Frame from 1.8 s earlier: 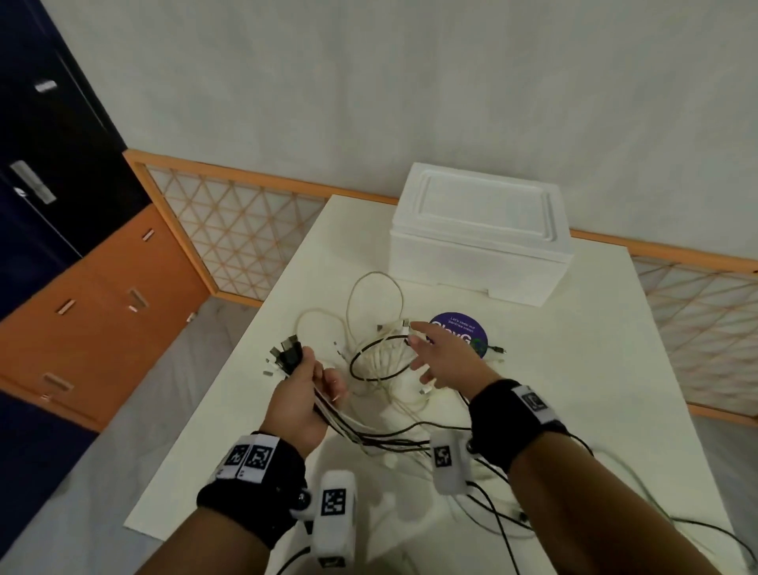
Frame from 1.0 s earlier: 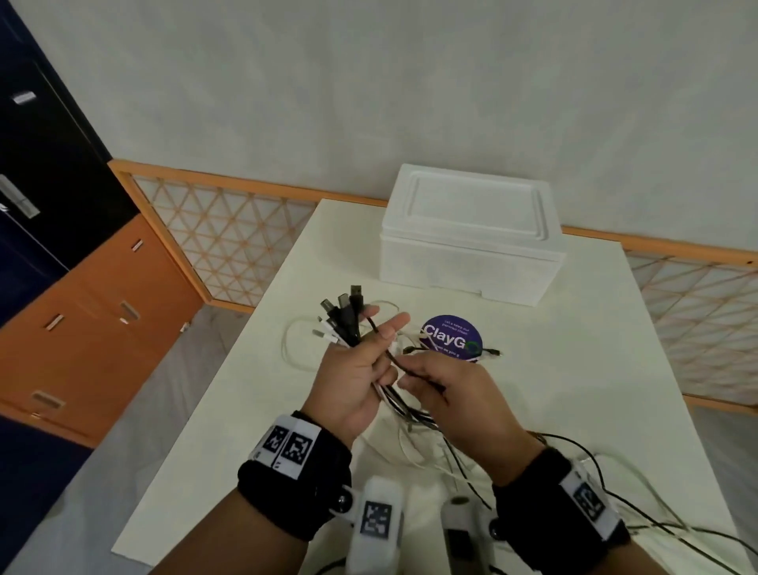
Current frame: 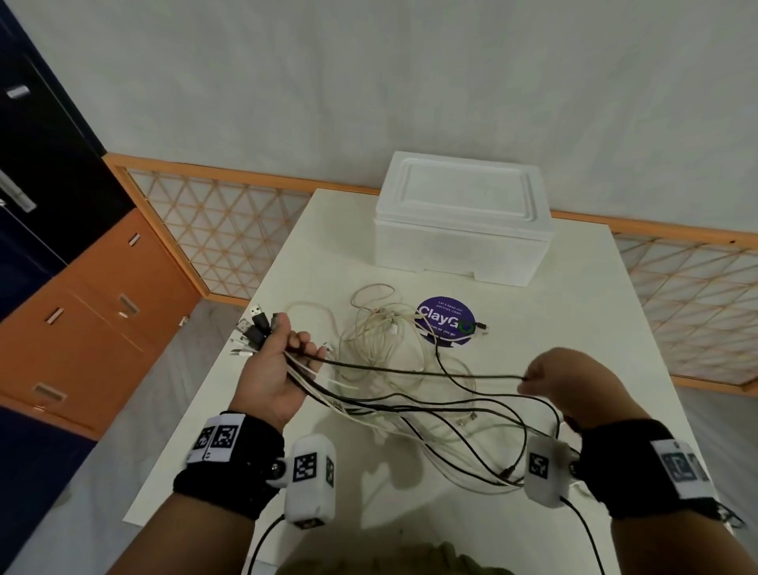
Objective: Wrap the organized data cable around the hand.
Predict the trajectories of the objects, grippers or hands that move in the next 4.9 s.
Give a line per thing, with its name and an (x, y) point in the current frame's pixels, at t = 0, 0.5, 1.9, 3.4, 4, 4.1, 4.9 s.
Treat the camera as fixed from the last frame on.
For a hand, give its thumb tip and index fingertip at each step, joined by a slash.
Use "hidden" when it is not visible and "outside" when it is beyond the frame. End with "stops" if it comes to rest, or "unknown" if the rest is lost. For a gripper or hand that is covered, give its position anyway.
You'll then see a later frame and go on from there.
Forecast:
bundle of black and white data cables: (332, 397) (393, 391) (353, 454) (317, 448) (308, 433) (314, 425) (383, 371)
left hand: (282, 312)/(290, 341) (398, 324)/(419, 336) (303, 378)/(292, 403) (287, 395)/(282, 405) (292, 378)/(281, 394) (307, 374)/(282, 387) (399, 307)/(376, 329)
right hand: (519, 392)/(525, 392) (380, 421)/(396, 411) (506, 377)/(496, 377) (392, 398)/(394, 382) (345, 335)/(350, 341) (362, 309)/(363, 313) (410, 372)/(415, 367)

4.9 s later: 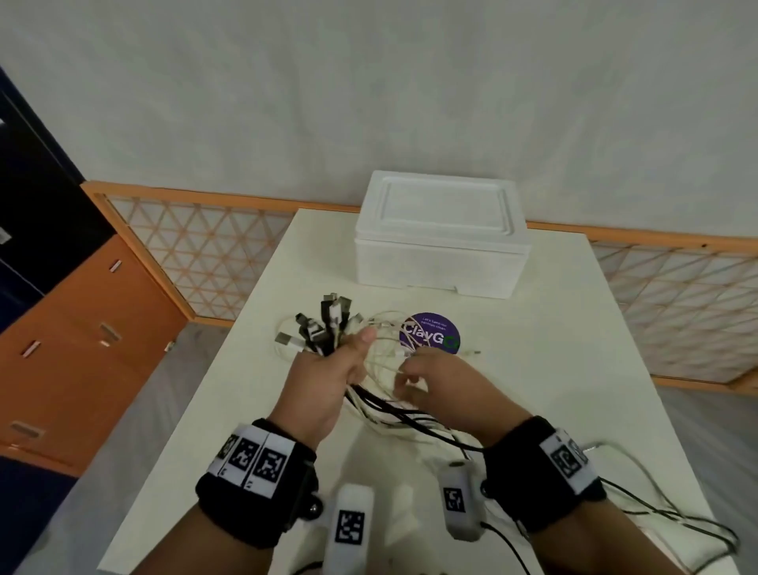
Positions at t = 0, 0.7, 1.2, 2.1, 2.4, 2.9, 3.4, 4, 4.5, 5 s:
bundle of black and white data cables: (361, 397) (359, 431) (301, 425) (315, 433) (366, 412) (331, 437) (334, 479) (326, 455) (402, 399) (377, 410)
left hand: (375, 330)/(352, 355) (400, 358)/(394, 343) (275, 336)/(281, 337) (283, 322)/(275, 343) (364, 328)/(353, 357) (212, 379)/(229, 390) (281, 422)/(276, 422) (303, 395)/(297, 388) (437, 342)/(431, 335) (383, 322)/(367, 341)
right hand: (392, 395)/(398, 389) (401, 353)/(400, 364) (487, 357)/(477, 352) (573, 408)/(571, 359) (357, 464)/(355, 403) (529, 458)/(524, 449) (455, 444)/(456, 420) (420, 341)/(415, 336) (421, 312)/(423, 300) (430, 381)/(414, 379)

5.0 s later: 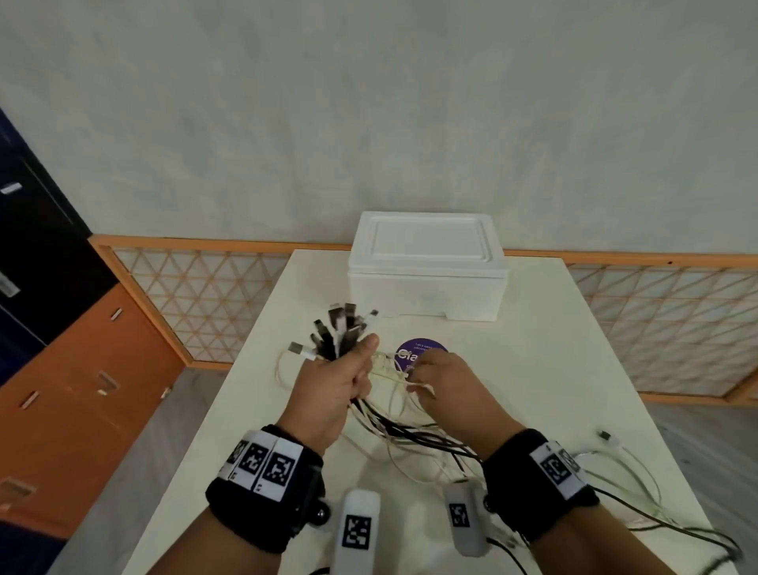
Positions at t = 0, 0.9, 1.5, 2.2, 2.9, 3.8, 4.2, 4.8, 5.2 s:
bundle of black and white data cables: (373, 417) (378, 421) (376, 429) (372, 458) (360, 456) (360, 444) (340, 494) (322, 523) (325, 474)
left hand: (374, 338)/(362, 355) (390, 344)/(393, 335) (397, 360)/(396, 352) (391, 396)/(387, 388) (369, 380)/(365, 375) (331, 351)/(333, 380) (221, 427)/(251, 440) (263, 437)/(274, 457) (319, 385)/(328, 382)
right hand: (423, 396)/(408, 396) (381, 406)/(377, 392) (380, 392)/(379, 394) (474, 283)/(455, 297) (445, 310)/(444, 332) (390, 490)/(387, 457) (489, 510)/(505, 503) (457, 453)/(459, 436) (390, 375)/(392, 375)

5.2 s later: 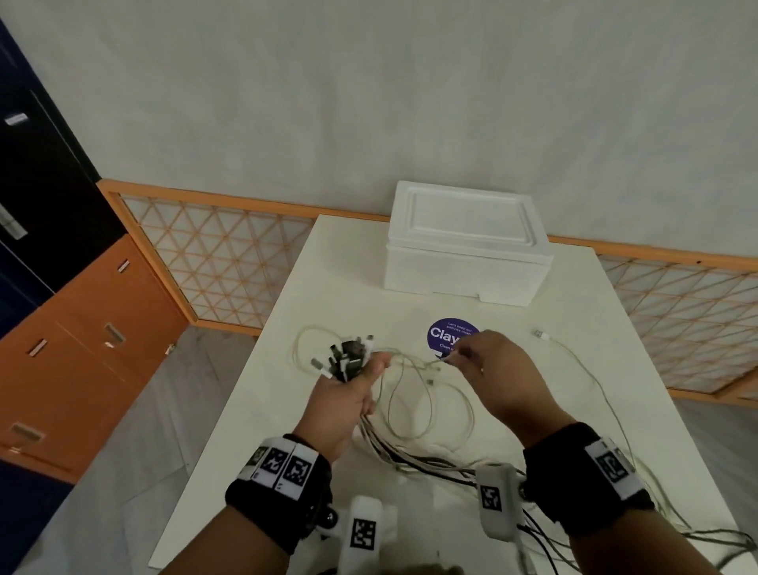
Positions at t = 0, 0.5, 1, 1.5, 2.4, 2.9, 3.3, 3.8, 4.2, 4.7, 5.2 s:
bundle of black and white data cables: (385, 448) (410, 391) (377, 386) (402, 370) (394, 407) (399, 397) (398, 411) (388, 417) (382, 415) (421, 431) (427, 526)
left hand: (378, 360)/(388, 358) (421, 307)/(420, 328) (368, 303)/(370, 310) (414, 294)/(413, 293) (413, 332)/(411, 329) (416, 329)/(414, 325) (384, 325)/(384, 336) (330, 315)/(328, 342) (341, 310)/(334, 350) (286, 358)/(285, 394) (335, 458)/(333, 465)
right hand: (450, 356)/(450, 355) (407, 370)/(412, 372) (455, 279)/(442, 278) (408, 331)/(413, 295) (478, 268)/(510, 228) (447, 299)/(442, 296) (647, 266)/(649, 259) (601, 372)/(601, 361) (434, 430)/(428, 419) (579, 454)/(571, 431) (538, 442)/(545, 440)

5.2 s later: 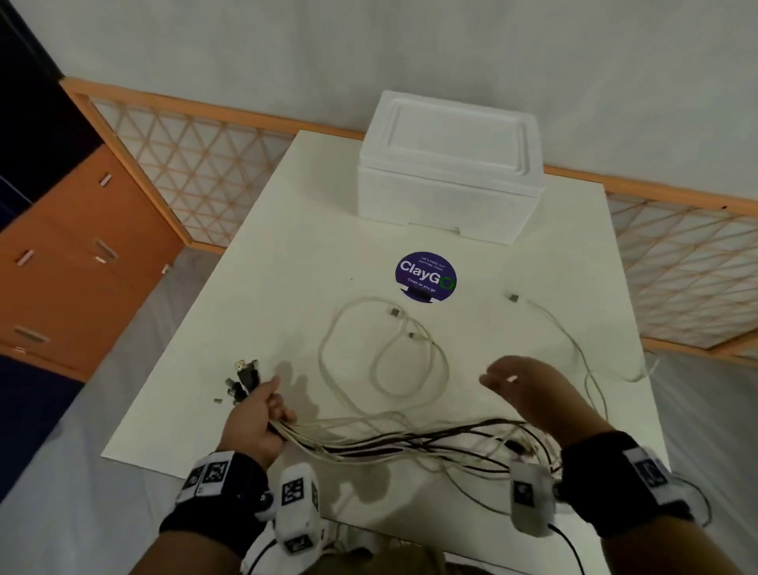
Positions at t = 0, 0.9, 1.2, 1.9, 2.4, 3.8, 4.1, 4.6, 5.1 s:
bundle of black and white data cables: (361, 447) (358, 359) (329, 323) (277, 350) (298, 342) (279, 334) (284, 331) (283, 330) (305, 352)
white data cable: (385, 356) (373, 280) (355, 282) (326, 250) (339, 263) (317, 296) (319, 298) (346, 303) (343, 292)
left hand: (280, 381)/(273, 387) (353, 263)/(353, 270) (303, 223)/(312, 245) (291, 241)/(293, 246) (273, 255)/(251, 265) (280, 265)/(289, 249) (273, 255)/(272, 247) (235, 242)/(238, 237) (335, 286)/(337, 292)
right hand: (480, 382)/(490, 380) (387, 272)/(379, 261) (371, 301)/(375, 293) (345, 246)/(345, 249) (392, 268)/(396, 274) (307, 308)/(313, 305) (330, 304)/(338, 307) (392, 300)/(408, 307) (334, 298)/(348, 310)

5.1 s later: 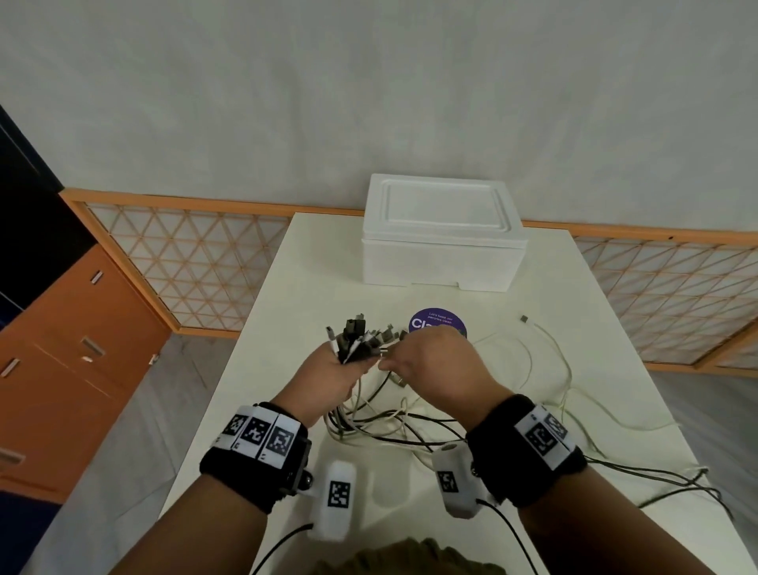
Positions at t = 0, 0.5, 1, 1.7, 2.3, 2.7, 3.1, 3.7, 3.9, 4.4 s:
bundle of black and white data cables: (355, 421) (348, 427) (331, 434) (330, 409) (327, 381) (382, 386) (387, 382) (374, 388) (367, 391) (369, 411)
white data cable: (385, 356) (395, 354) (402, 355) (403, 354) hidden hidden hidden hidden hidden hidden
left hand: (374, 351)/(378, 356) (357, 353)/(355, 351) (290, 352)/(280, 375) (268, 311)/(279, 325) (186, 294)/(198, 317) (199, 338)/(207, 359) (212, 341)/(206, 364) (194, 328)/(204, 353) (230, 318)/(229, 351) (363, 339)/(373, 359)
right hand: (379, 362)/(390, 372) (427, 348)/(433, 359) (476, 348)/(484, 361) (514, 358)/(529, 332) (446, 414)/(447, 407) (600, 388)/(604, 388) (556, 406)/(571, 367) (611, 459)/(603, 444) (516, 402)/(521, 398) (380, 434)/(388, 422)

